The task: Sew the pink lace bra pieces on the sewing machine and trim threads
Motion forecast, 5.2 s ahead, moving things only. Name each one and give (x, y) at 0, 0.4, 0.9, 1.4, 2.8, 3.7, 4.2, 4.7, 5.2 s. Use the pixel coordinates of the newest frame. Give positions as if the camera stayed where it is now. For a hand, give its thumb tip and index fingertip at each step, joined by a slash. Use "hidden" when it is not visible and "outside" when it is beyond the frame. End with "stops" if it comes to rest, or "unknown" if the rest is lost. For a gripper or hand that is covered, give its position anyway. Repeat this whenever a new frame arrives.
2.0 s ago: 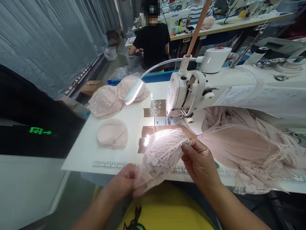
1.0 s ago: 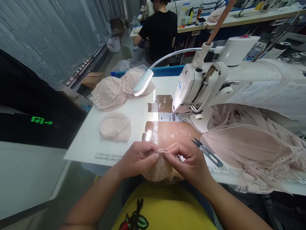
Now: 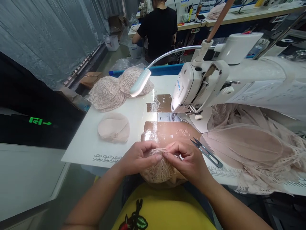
pink mesh piece with oval pad: (114, 128) (114, 128) (114, 128) hidden (157, 126) (153, 122) (161, 148) (160, 143) (161, 137)
left hand: (162, 157)/(162, 154) (162, 157)/(164, 158) (153, 145)/(150, 150) unknown
right hand: (165, 152)/(170, 159) (165, 152)/(166, 155) (174, 144)/(170, 144) (179, 176)/(166, 177) (184, 130)/(174, 125) (186, 131)/(175, 128) (184, 132)/(175, 129) (183, 130)/(176, 128) (184, 130)/(177, 131)

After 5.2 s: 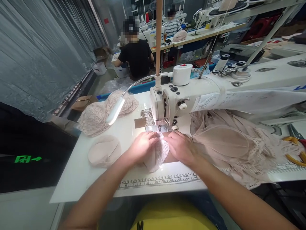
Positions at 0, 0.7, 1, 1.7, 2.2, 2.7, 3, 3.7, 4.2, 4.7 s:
pink mesh piece with oval pad: (153, 151) (149, 149) (149, 148) (147, 148) (147, 148) (147, 149) (146, 148) (141, 132) (140, 130) (139, 130)
left hand: (156, 143)/(161, 141) (157, 149)/(158, 151) (161, 154)/(166, 151) (158, 154)/(165, 151) (158, 155)/(167, 151) (155, 151)/(162, 142) (154, 150)/(161, 140) (153, 137)/(159, 131) (153, 135)/(159, 131) (152, 134)/(158, 129)
right hand: (170, 140)/(165, 142) (176, 158)/(168, 158) (175, 159)/(169, 159) (177, 148)/(171, 149) (178, 150)/(170, 151) (176, 151)/(169, 153) (175, 151)/(170, 153) (171, 140)/(164, 142) (170, 138)/(161, 136) (168, 138)/(160, 135)

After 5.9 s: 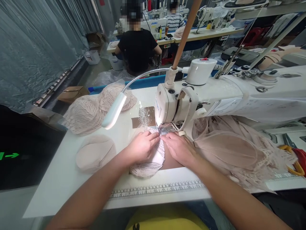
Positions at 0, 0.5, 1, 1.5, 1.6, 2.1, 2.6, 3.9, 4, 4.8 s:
pink mesh piece with oval pad: (148, 153) (147, 145) (145, 139) (143, 136) (143, 136) (143, 136) (142, 136) (143, 138) (141, 137) (140, 136)
left hand: (154, 146)/(161, 137) (154, 142)/(161, 138) (155, 142)/(161, 138) (155, 139)/(159, 133) (155, 141)/(159, 135) (156, 145)/(161, 140) (156, 144)/(159, 140) (156, 155)/(156, 147) (156, 150)/(156, 149) (159, 148)/(155, 150)
right hand: (169, 141)/(161, 139) (168, 141)/(160, 137) (167, 141)/(160, 137) (166, 140)/(160, 136) (167, 140)/(160, 136) (169, 142)/(161, 140) (169, 142)/(160, 140) (167, 142)/(160, 140) (165, 144)/(160, 143) (161, 146)/(162, 149)

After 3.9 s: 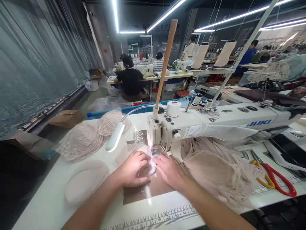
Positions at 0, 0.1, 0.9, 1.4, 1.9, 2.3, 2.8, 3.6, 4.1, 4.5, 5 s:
pink mesh piece with oval pad: (137, 160) (136, 160) (136, 159) (135, 159) (135, 159) (135, 157) (134, 157) (133, 155) (130, 151) (127, 151) (125, 151)
left hand: (150, 178)/(150, 169) (150, 172)/(150, 172) (152, 170)/(149, 173) (151, 177)/(153, 171) (152, 174)/(154, 170) (152, 167)/(154, 161) (152, 164)/(153, 157) (150, 164)/(153, 160) (146, 157)/(149, 152) (138, 152)/(141, 147) (119, 156)/(116, 150)
right hand: (160, 164)/(153, 162) (158, 166)/(153, 165) (155, 168)/(155, 172) (156, 180)/(153, 180) (161, 167)/(156, 167) (161, 170)/(155, 169) (162, 164)/(155, 161) stops

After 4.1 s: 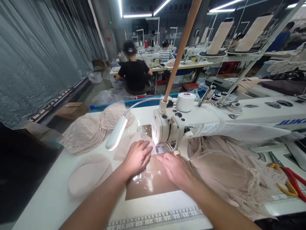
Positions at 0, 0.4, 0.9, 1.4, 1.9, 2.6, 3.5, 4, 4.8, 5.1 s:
pink mesh piece with oval pad: (133, 146) (130, 146) (127, 147) (123, 146) stops
pink mesh piece with oval pad: (90, 175) (90, 175) (90, 175) (92, 193) (154, 190) (155, 182) (154, 179) (148, 173) (144, 169) (143, 167)
left hand: (150, 154)/(153, 148) (141, 148)/(144, 142) (121, 152)/(119, 145) (85, 186)/(80, 192) (149, 182)/(160, 160) (149, 161)/(150, 162) (158, 169)/(158, 157) (151, 165)/(157, 151) (154, 164)/(156, 159) (152, 161)/(155, 156)
right hand: (167, 161)/(158, 159) (167, 161)/(158, 160) (166, 162)/(158, 159) (165, 162)/(159, 162) (164, 173)/(164, 177) (163, 173)/(168, 181) (162, 166)/(160, 158) (162, 164)/(160, 159) (167, 162)/(158, 161) (167, 161)/(158, 159)

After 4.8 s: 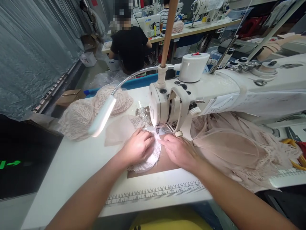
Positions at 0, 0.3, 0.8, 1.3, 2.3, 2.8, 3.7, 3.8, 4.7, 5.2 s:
pink mesh piece with oval pad: (145, 150) (144, 148) (143, 147) (143, 145) (143, 139) (143, 138) (142, 142) (141, 142) (143, 140) (143, 138)
left hand: (153, 145)/(156, 141) (152, 143)/(155, 138) (156, 149)/(161, 141) (156, 146)/(160, 138) (155, 144)/(157, 134) (149, 147)/(152, 135) (127, 177)/(131, 183) (125, 189)/(130, 194) (151, 148)/(160, 141) (153, 149)/(158, 140)

